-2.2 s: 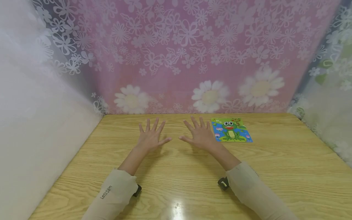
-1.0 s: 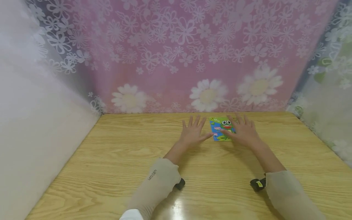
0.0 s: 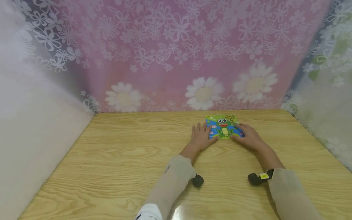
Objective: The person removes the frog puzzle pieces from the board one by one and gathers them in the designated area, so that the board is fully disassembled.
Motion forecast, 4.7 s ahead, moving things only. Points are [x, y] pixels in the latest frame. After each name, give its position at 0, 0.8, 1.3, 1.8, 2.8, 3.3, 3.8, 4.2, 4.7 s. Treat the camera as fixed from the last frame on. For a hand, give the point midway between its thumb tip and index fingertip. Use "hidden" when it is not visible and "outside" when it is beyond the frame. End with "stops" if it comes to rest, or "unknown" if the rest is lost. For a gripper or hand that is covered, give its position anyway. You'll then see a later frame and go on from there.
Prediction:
frog puzzle board: [225, 127] [220, 130] [212, 132] [205, 136] [191, 142] [187, 145] [182, 148] stops
green and blue corner puzzle piece: [211, 119] [207, 121] [200, 124] [192, 127] [180, 133] [174, 136] [170, 138] stops
frog eyes puzzle piece: [222, 120] [218, 122] [210, 124] [203, 127] [191, 133] [186, 136] [181, 138] stops
tree corner puzzle piece: [232, 119] [228, 121] [220, 124] [214, 126] [202, 132] [197, 135] [193, 137] stops
right hand: [235, 130] [231, 133] [223, 137] [217, 141] [206, 149] [201, 153] [197, 157] [195, 155] [178, 143]

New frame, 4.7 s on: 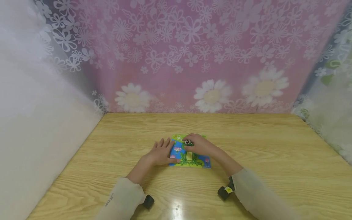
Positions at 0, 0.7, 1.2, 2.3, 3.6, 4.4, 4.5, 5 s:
green and blue corner puzzle piece: [178, 139] [178, 139] [178, 139] [178, 139] [179, 138] [193, 137] [197, 136] [212, 136]
right hand: [187, 144] [181, 139] [182, 139] [184, 138] [183, 139] [194, 136] [198, 136] [213, 136]

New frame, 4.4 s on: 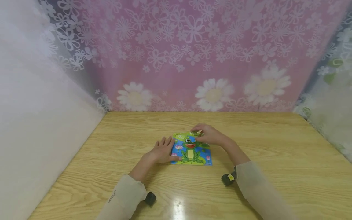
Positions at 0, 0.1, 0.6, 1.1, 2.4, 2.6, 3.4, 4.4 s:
green and blue corner puzzle piece: [195, 135] [198, 135] [213, 135] [216, 137] stops
right hand: [196, 135] [199, 135] [215, 134] [220, 136] [221, 137] [221, 137] [217, 135] [193, 137]

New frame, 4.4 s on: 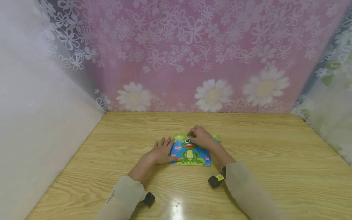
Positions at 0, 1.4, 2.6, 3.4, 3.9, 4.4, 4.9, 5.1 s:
frog eyes puzzle piece: [189, 139] [190, 139] [190, 139] [190, 139] [190, 139] [192, 138] [203, 137] [208, 136]
right hand: [192, 137] [193, 137] [193, 139] [193, 139] [193, 139] [196, 138] [207, 136] [212, 136]

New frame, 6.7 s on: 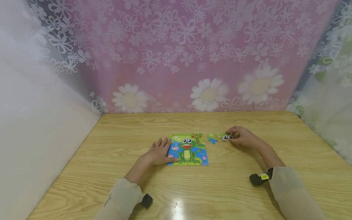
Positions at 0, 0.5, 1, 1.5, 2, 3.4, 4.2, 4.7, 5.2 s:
right hand: [231, 136] [231, 137] [231, 137] [229, 135] [210, 135] [199, 138] [199, 140] [200, 139] [205, 136]

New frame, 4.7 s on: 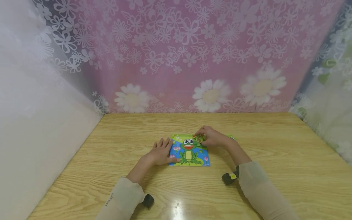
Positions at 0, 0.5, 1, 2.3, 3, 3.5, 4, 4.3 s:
tree corner puzzle piece: [200, 139] [204, 138] [220, 136] [242, 138] stops
right hand: [202, 139] [207, 137] [222, 135] [246, 136] [247, 137] [248, 137] [239, 134] [225, 135]

